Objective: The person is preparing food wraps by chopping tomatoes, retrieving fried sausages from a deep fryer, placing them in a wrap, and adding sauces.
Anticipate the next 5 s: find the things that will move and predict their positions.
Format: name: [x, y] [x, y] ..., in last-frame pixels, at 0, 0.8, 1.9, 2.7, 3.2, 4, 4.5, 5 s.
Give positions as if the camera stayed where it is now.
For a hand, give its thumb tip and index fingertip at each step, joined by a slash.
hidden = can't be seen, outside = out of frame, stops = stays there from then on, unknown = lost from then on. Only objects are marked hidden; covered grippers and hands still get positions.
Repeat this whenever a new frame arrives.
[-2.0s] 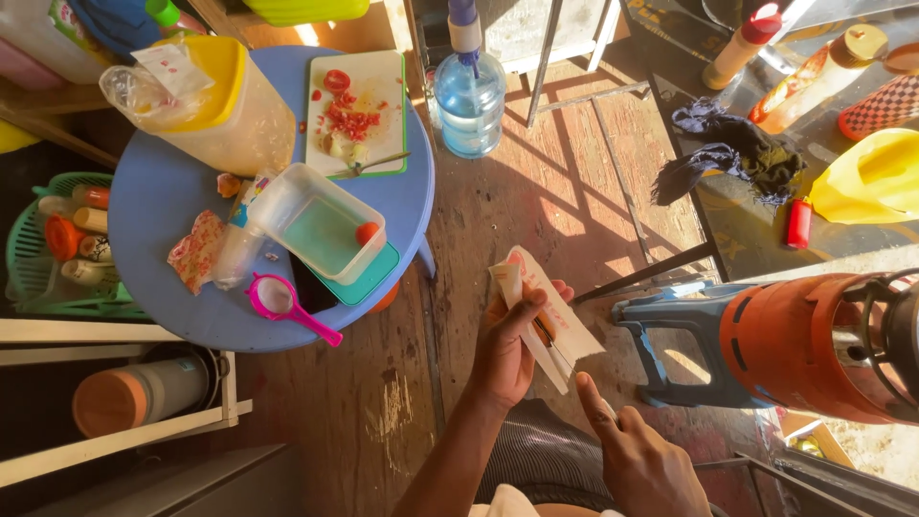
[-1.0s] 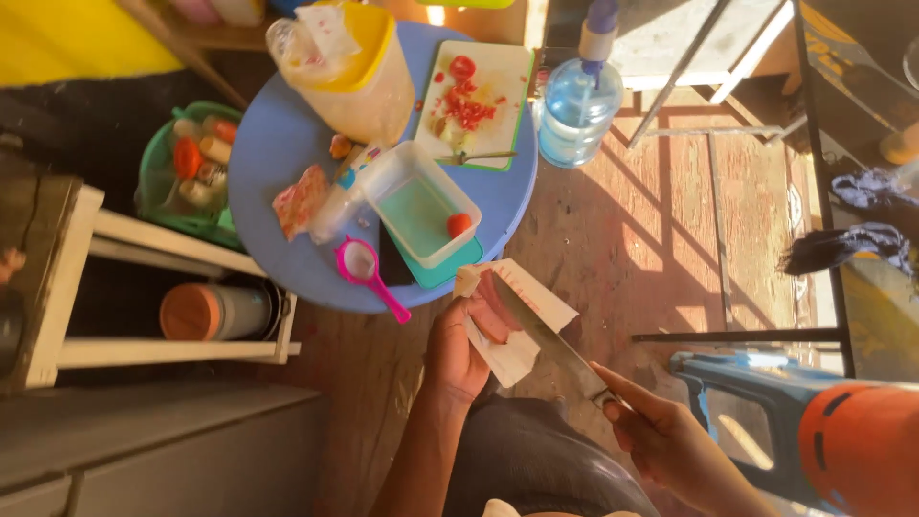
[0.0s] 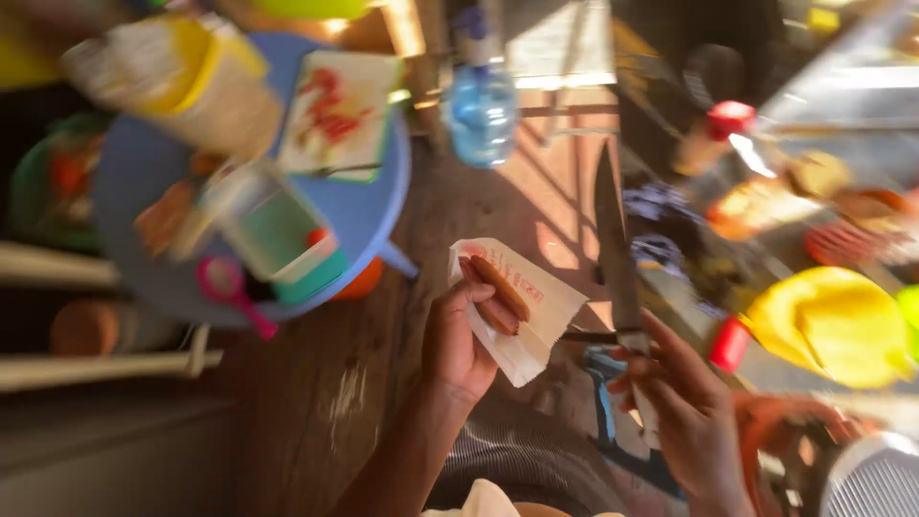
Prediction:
sausage in white paper wrap: [507, 300] [242, 188] [290, 157] [294, 112] [286, 109] [252, 136] [252, 146] [253, 113]
kitchen knife: [625, 287] [317, 116] [267, 62] [175, 6] [174, 11] [299, 74] [297, 102] [212, 32]
chopped tomatoes: [333, 118] [333, 118] [292, 93] [274, 82] [274, 82] [274, 82] [289, 103] [235, 63]
left hand: [488, 298]/[493, 319] [228, 179]/[246, 169] [280, 157]/[280, 156] [287, 116]/[282, 108] [274, 117]/[278, 102] [235, 128]/[245, 126] [234, 137]/[247, 138] [229, 111]/[243, 107]
right hand: [634, 372]/[641, 320] [386, 172]/[389, 168] [361, 131]/[366, 131] [341, 113]/[320, 99] [341, 117]/[320, 103] [375, 128]/[381, 125] [370, 153]/[374, 149] [345, 118]/[341, 108]

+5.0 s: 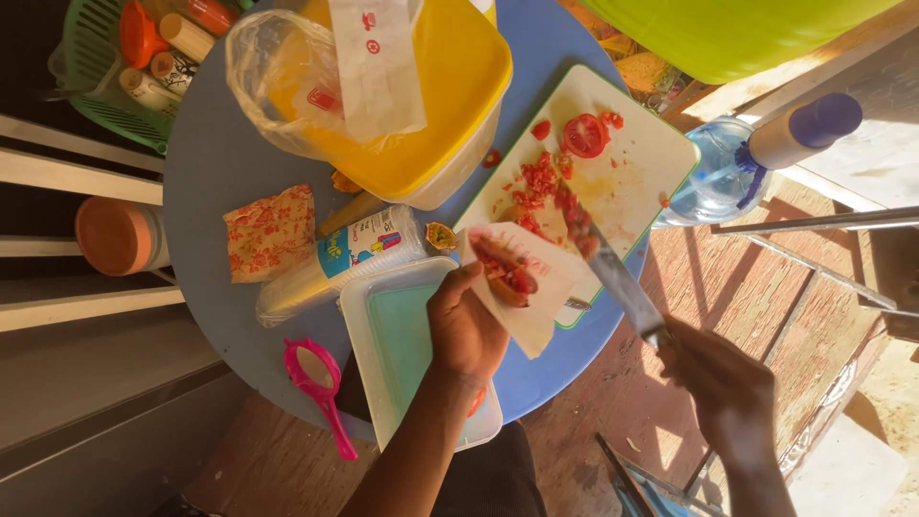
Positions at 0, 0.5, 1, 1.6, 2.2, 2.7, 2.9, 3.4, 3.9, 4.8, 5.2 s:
sausage in white paper wrap: [515, 276] [547, 285] [492, 307] [485, 313] [489, 317] [544, 305] [550, 308] [495, 375] outside outside outside
kitchen knife: [625, 290] [609, 335] [604, 182] [605, 241] [588, 276] [609, 340] [604, 351] [587, 246] [579, 268] stops
chopped tomatoes: [538, 187] [544, 192] [544, 192] [542, 217] [534, 216] [526, 208] stops
left hand: [483, 268]/[494, 231] [499, 263]/[518, 228] [439, 283]/[461, 247] [430, 289]/[455, 255] [436, 292]/[459, 256] [489, 278]/[514, 246] [482, 277]/[522, 246] [442, 336]/[483, 309] outside outside outside
right hand: [658, 355]/[658, 327] [660, 393]/[659, 375] [643, 212]/[638, 199] [647, 283]/[642, 267] [614, 310]/[613, 294] [671, 408]/[672, 383] [668, 421]/[670, 398] [615, 294]/[607, 284] outside outside outside

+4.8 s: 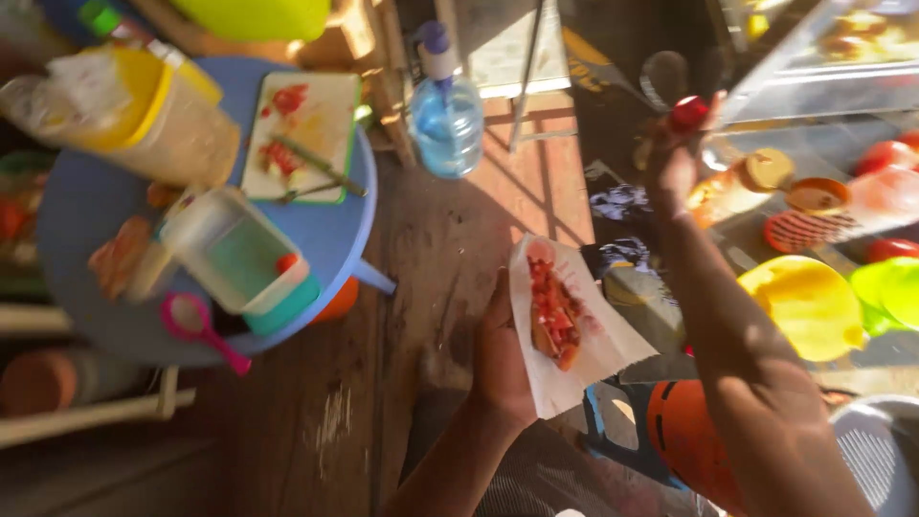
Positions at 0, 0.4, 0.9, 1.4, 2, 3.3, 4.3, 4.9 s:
sausage in white paper wrap: [560, 320] [529, 333] [536, 301] [513, 277] [493, 267] [566, 237] [559, 241] [546, 255]
salt shaker with red cap: [685, 126] [615, 301] [587, 255] [558, 263] [679, 105] hidden hidden hidden
orange sauce bottle with gold cap: [738, 188] [738, 188] [738, 188] [738, 188] [738, 188] [711, 26] [664, 44] [665, 76]
left hand: [511, 264]/[564, 258] [493, 271]/[543, 285] [496, 247]/[557, 268] [478, 217]/[544, 237] [469, 209]/[517, 219] [534, 169]/[586, 183] [537, 181]/[569, 196] [531, 189]/[563, 187]
right hand: [651, 131]/[720, 93] [648, 313]/[579, 249] [612, 310]/[538, 265] [581, 299]/[529, 248] [645, 107]/[704, 87] [688, 42]/[605, 61] [646, 77]/[559, 73] [626, 109]/[551, 112]

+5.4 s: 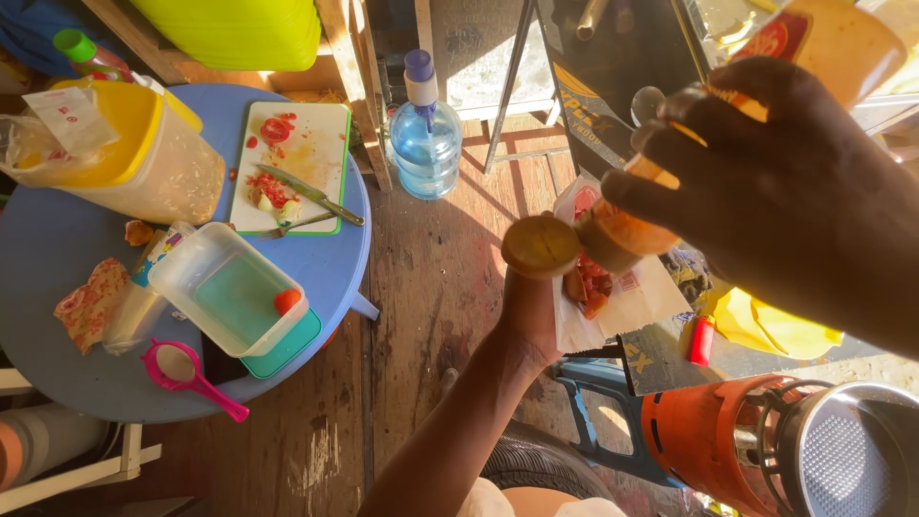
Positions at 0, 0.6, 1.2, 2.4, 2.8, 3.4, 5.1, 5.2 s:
sausage in white paper wrap: [597, 287] [614, 276] [624, 274] [653, 282] [662, 283] [645, 284] [261, 272] [261, 248]
orange sauce bottle with gold cap: [725, 136] [736, 104] [783, 143] [723, 198] stops
red checkered squeeze bottle: hidden hidden hidden [833, 205] [885, 147] [906, 147] [216, 107] [207, 120]
left hand: [557, 219]/[589, 225] [588, 207]/[598, 258] [587, 210]/[618, 248] [627, 227]/[668, 238] [630, 223]/[680, 230] [607, 224]/[655, 239] [231, 267]/[272, 260] [246, 232]/[271, 231]
right hand: [702, 169]/[626, 179] [723, 132]/[641, 124] [742, 191]/[686, 134] [809, 204]/[870, 199] [801, 193]/[772, 158] [812, 168]/[754, 177] [203, 127]/[223, 102] [228, 126]/[243, 86]

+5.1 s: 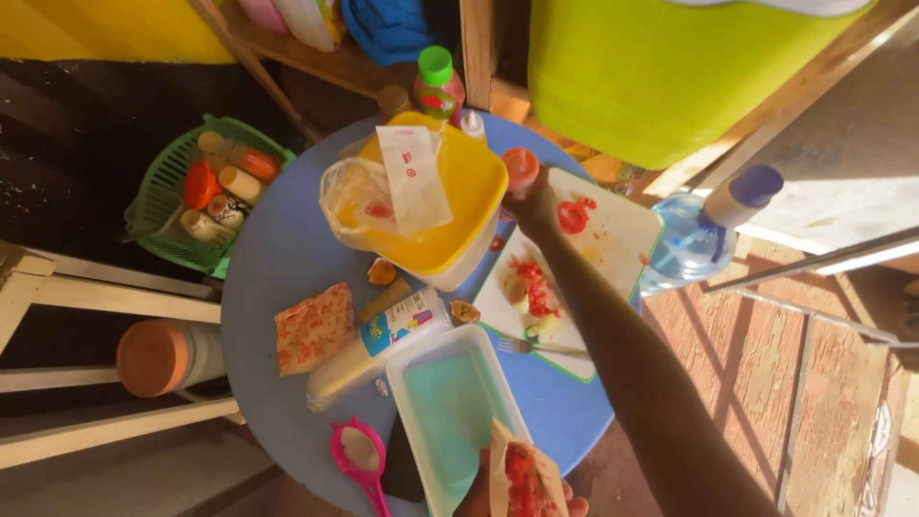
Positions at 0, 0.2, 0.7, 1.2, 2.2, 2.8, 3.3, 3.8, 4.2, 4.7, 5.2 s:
sausage in white paper wrap: [526, 480] [568, 494] outside outside [514, 426] [628, 489] outside hidden outside outside outside
orange sauce bottle with gold cap: outside outside outside outside [544, 143] [512, 136] stops
red checkered squeeze bottle: [518, 175] [501, 185] stops
left hand: [488, 444]/[543, 466] [557, 459]/[579, 457] outside outside [473, 397]/[525, 402] [575, 407]/[638, 426] outside unknown
right hand: [494, 193]/[525, 167] [527, 210]/[567, 170] outside outside [516, 135]/[521, 135] [679, 349]/[646, 342] unknown

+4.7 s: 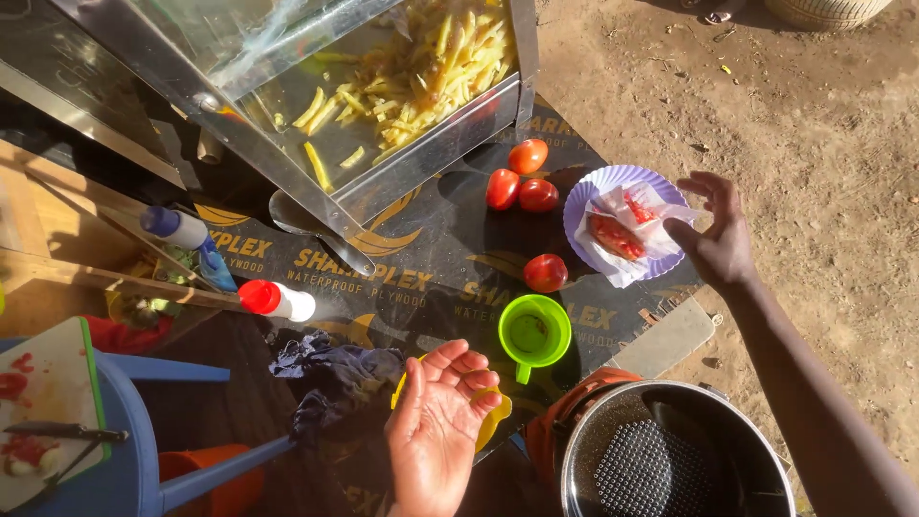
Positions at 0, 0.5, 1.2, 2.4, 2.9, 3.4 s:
sausage in white paper wrap: [646, 211] [646, 211] [651, 210] [426, 291] stops
purple paper plate: [627, 221] [627, 221] [629, 217] [430, 276] [391, 301] [391, 301]
sausage in white paper wrap: [615, 237] [615, 237] [620, 226] [380, 286] stops
left hand: [407, 361]/[461, 345] [314, 424]/[335, 432] outside outside outside outside
right hand: [670, 227]/[688, 180] [566, 333]/[576, 315] [641, 258]/[628, 246] [482, 244]/[489, 245] unknown

